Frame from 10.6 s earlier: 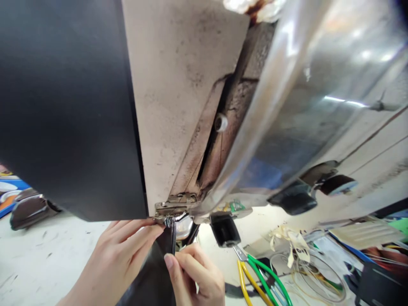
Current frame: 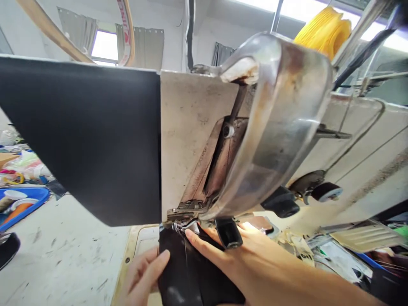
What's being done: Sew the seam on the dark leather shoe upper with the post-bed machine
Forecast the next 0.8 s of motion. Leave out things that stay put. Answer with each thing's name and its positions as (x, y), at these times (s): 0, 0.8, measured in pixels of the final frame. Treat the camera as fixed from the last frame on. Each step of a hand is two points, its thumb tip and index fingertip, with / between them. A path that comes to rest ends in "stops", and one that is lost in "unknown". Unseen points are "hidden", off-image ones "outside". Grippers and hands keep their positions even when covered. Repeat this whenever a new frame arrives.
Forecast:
left hand: (167, 235)/(171, 242) (174, 227)/(170, 229)
right hand: outside/(186, 234) (210, 274)/(185, 230)

